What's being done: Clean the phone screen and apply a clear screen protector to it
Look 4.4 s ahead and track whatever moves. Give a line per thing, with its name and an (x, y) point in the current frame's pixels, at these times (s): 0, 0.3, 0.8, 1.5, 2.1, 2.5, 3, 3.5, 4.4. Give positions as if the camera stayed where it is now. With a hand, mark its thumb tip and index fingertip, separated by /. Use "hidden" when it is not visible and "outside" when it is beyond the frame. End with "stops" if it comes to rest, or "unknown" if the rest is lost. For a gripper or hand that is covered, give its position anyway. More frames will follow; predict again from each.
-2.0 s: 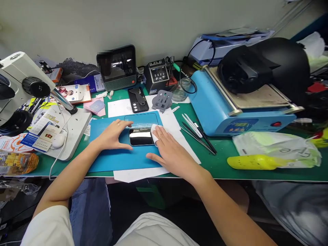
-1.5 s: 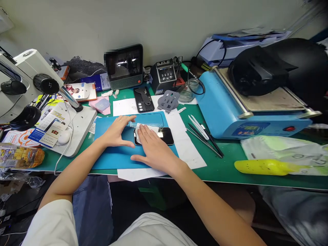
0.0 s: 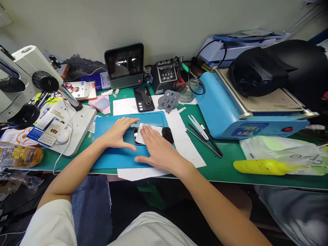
white cleaning wipe: (146, 133) (138, 138) (160, 139) (162, 136) (162, 143) (152, 138) (138, 141) (155, 138) (151, 136)
left hand: (138, 152)/(142, 120) (137, 153)/(141, 121) (137, 154)/(141, 120) (142, 146)/(143, 128) (137, 149)/(138, 133) (136, 150)/(138, 132) (135, 155)/(139, 126) (137, 156)/(140, 122) (133, 143)/(133, 111)
right hand: (134, 158)/(139, 129) (125, 170)/(129, 135) (154, 164)/(157, 133) (155, 156)/(160, 129) (155, 166)/(157, 141) (140, 161)/(142, 137) (127, 166)/(130, 141) (142, 157)/(146, 134) (140, 162)/(142, 132)

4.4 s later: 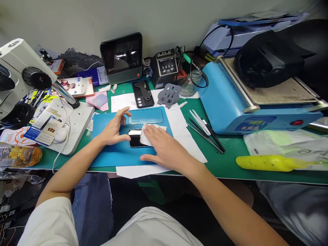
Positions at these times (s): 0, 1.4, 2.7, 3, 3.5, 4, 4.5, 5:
white cleaning wipe: (150, 133) (131, 136) (137, 143) (155, 137) (131, 139) (155, 132) (160, 135) (160, 136)
left hand: (131, 141)/(131, 108) (126, 132)/(136, 117) (122, 125)/(132, 115) (124, 124)/(133, 115) stops
right hand: (139, 159)/(141, 129) (119, 170)/(124, 133) (128, 182)/(130, 140) (146, 165)/(153, 131) (122, 177)/(123, 138) (147, 153)/(156, 126) (151, 156)/(159, 128) (151, 156)/(159, 131)

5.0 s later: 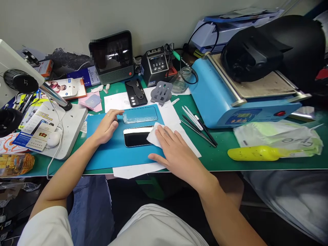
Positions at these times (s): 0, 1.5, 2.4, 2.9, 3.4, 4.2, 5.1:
white cleaning wipe: (155, 135) (155, 138) (112, 122) (118, 121) (110, 117) hidden (110, 118)
clear screen protector: (140, 115) (140, 115) (140, 115) (136, 119) (141, 116) (146, 130) (146, 137)
left hand: (117, 123)/(126, 113) (115, 121)/(124, 110) (96, 109)/(112, 106) (113, 119)/(117, 114) (106, 115)/(108, 106) (133, 137)/(134, 118) (136, 153)/(131, 129)
right hand: (147, 155)/(153, 129) (151, 159)/(155, 131) (112, 116)/(116, 123) (147, 120)/(145, 105) (149, 121)/(144, 104) (164, 120)/(152, 125) (160, 144)/(156, 128)

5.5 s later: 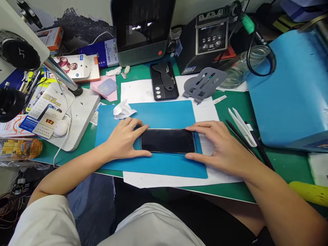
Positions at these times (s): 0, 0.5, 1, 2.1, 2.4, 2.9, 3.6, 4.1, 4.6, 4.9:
white cleaning wipe: (124, 109) (124, 109) (124, 109) (124, 109) (124, 109) (154, 62) (192, 110) (162, 142) (177, 137) (140, 135)
clear screen protector: (169, 141) (168, 140) (168, 140) (163, 137) stops
left hand: (152, 156)/(149, 126) (153, 156)/(149, 126) (152, 155)/(149, 126) (150, 149)/(149, 124) (150, 150)/(149, 124) (150, 151)/(148, 128) (146, 134)/(147, 118) (146, 121)/(147, 119) (137, 110)/(140, 112) (137, 111)/(140, 112)
right hand: (185, 153)/(183, 129) (184, 152)/(181, 128) (184, 152)/(181, 128) (211, 129)/(191, 122) (199, 132)/(187, 123) (146, 75)/(146, 82) (193, 112)/(197, 91) (168, 156)/(159, 151) (175, 153)/(173, 143) (137, 154)/(138, 142)

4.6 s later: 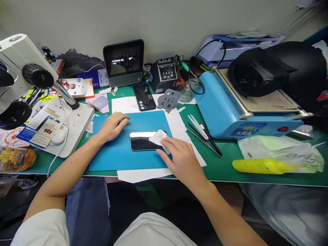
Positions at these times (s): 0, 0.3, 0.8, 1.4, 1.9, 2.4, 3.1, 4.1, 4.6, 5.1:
white cleaning wipe: (159, 138) (133, 139) (160, 136) (149, 135) (151, 134) (142, 133) (134, 137) (135, 133) (140, 136) (132, 141)
left hand: (127, 119)/(130, 121) (127, 119)/(130, 121) (129, 120)/(132, 122) (130, 121)/(132, 123) (138, 157)/(137, 134) (136, 155)/(136, 130) (129, 144)/(136, 128) (127, 131)/(135, 125) stops
right hand: (158, 150)/(156, 143) (129, 154)/(130, 144) (157, 151)/(155, 141) (147, 150)/(144, 142) (151, 151)/(149, 141) (142, 150)/(141, 140) (133, 154)/(134, 143) (129, 155)/(132, 136) (137, 157)/(135, 141) (133, 162)/(130, 145)

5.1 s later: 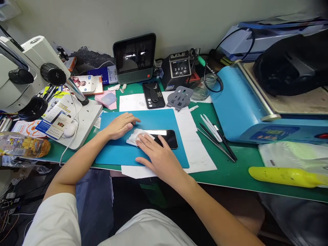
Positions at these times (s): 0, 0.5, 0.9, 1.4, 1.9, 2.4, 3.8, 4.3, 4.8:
white cleaning wipe: (136, 137) (134, 141) (161, 140) (151, 137) (161, 137) (159, 138) (168, 136) (165, 131) (167, 133)
right hand: (137, 157)/(135, 141) (131, 163)/(130, 143) (158, 164)/(161, 143) (142, 163)/(149, 140) (155, 162)/(160, 142) (149, 165)/(160, 139) (165, 152)/(168, 139) (161, 144)/(165, 133) (161, 146)/(167, 132)

